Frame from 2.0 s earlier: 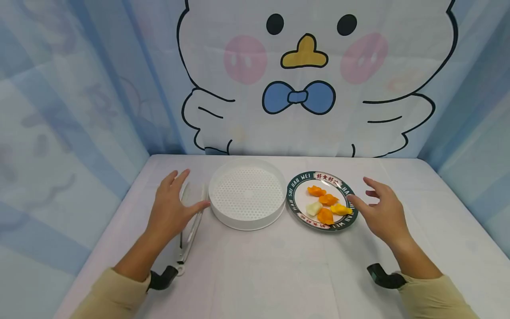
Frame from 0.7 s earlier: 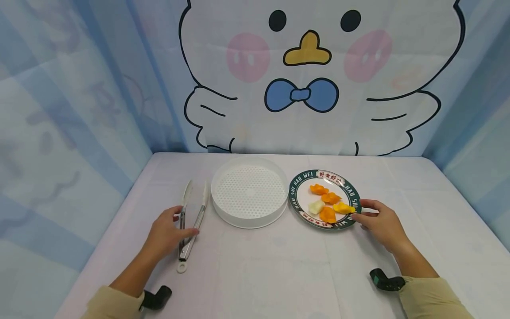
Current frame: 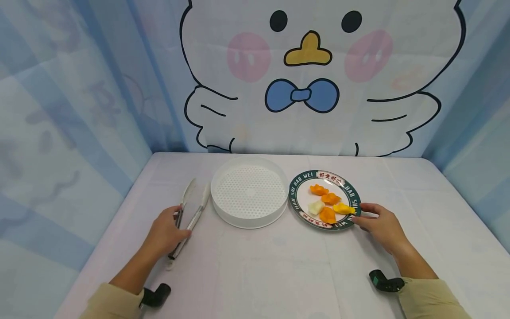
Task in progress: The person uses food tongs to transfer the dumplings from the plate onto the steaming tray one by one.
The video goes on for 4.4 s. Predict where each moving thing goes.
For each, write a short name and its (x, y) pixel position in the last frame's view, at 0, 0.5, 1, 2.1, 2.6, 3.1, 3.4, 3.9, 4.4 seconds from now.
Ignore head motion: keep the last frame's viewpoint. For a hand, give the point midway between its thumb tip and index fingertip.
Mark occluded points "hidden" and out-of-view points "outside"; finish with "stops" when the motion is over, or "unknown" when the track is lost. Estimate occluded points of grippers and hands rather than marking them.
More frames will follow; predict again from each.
metal tongs with white tips: (186, 223) (182, 221) (182, 221) (177, 200) (207, 204) (240, 210) (257, 213) (275, 215) (282, 215)
left hand: (188, 219) (186, 218) (185, 220) (177, 203) (207, 205) (242, 211) (258, 215) (275, 217) (282, 219)

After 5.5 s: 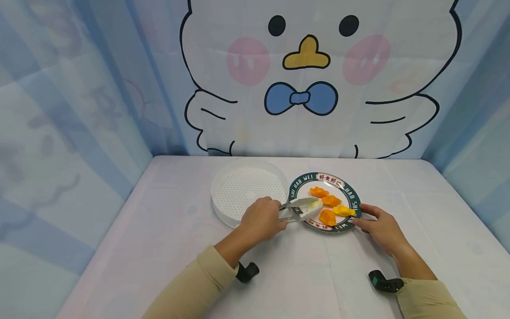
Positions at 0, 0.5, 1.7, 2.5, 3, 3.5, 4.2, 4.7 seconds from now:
metal tongs with white tips: (283, 214) (271, 204) (226, 184) (228, 184) (251, 195) (276, 208) (291, 218) (286, 214)
pale cream dumpling: (314, 205) (309, 191) (251, 170) stops
left hand: (282, 220) (273, 206) (227, 188) (228, 190) (252, 194) (275, 207) (291, 218) (285, 217)

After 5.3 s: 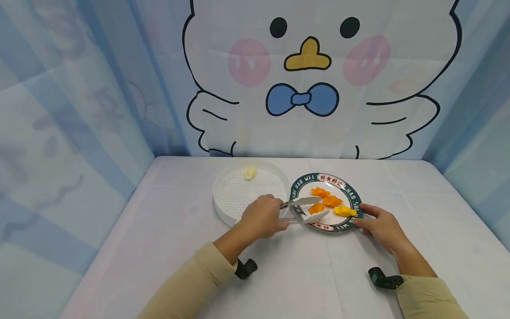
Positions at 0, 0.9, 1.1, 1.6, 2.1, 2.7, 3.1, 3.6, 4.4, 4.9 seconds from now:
metal tongs with white tips: (285, 214) (280, 211) (282, 209) (284, 207) (282, 206) (256, 185) (242, 182) (238, 182) (239, 183) (246, 184)
orange dumpling: (316, 208) (313, 204) (314, 202) (313, 202) (313, 199) (290, 172) (270, 169) (261, 171) stops
left hand: (285, 216) (279, 215) (280, 213) (283, 213) (282, 209) (259, 188) (244, 183) (239, 186) (240, 187) (247, 186)

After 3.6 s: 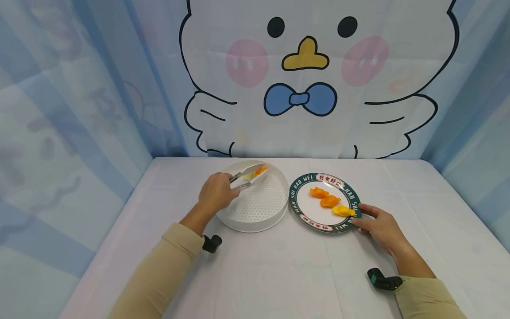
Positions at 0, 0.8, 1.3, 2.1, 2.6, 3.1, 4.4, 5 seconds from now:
metal tongs with white tips: (237, 183) (238, 183) (244, 184) (272, 193) (283, 195) (286, 195) (246, 178) (237, 184)
orange dumpling: (319, 192) (319, 192) (319, 192) (319, 192) (319, 192) (318, 191) (283, 166) (270, 173)
left hand: (237, 187) (238, 188) (245, 186) (275, 195) (284, 197) (287, 197) (249, 179) (238, 184)

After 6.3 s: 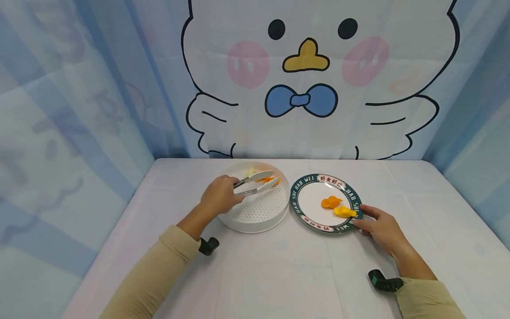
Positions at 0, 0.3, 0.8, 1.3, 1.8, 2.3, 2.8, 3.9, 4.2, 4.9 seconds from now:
metal tongs with white tips: (241, 189) (248, 187) (276, 194) (298, 203) (300, 205) (296, 200) (270, 193) (242, 194) (244, 197) (246, 199)
orange dumpling: (331, 202) (331, 202) (331, 202) (331, 202) (331, 200) (330, 193) (308, 181) (275, 183) (277, 185) (278, 189)
left hand: (243, 189) (250, 188) (278, 196) (296, 204) (298, 207) (296, 202) (273, 193) (244, 195) (246, 198) (248, 201)

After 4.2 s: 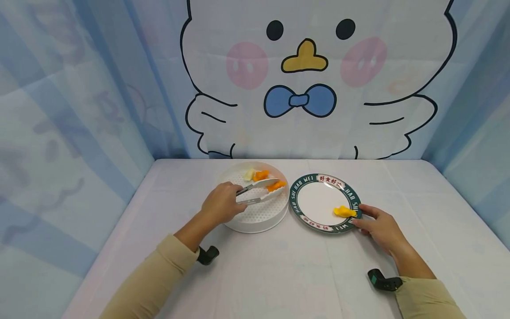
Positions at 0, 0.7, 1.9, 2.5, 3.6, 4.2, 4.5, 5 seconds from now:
metal tongs with white tips: (244, 197) (246, 199) (259, 196) (290, 207) (303, 212) (281, 200) (265, 196) (240, 196)
yellow dumpling: (344, 212) (344, 212) (344, 212) (344, 212) (344, 210) (329, 190) (313, 182) (286, 182)
left hand: (245, 198) (247, 201) (264, 198) (292, 208) (302, 213) (283, 201) (269, 196) (245, 196)

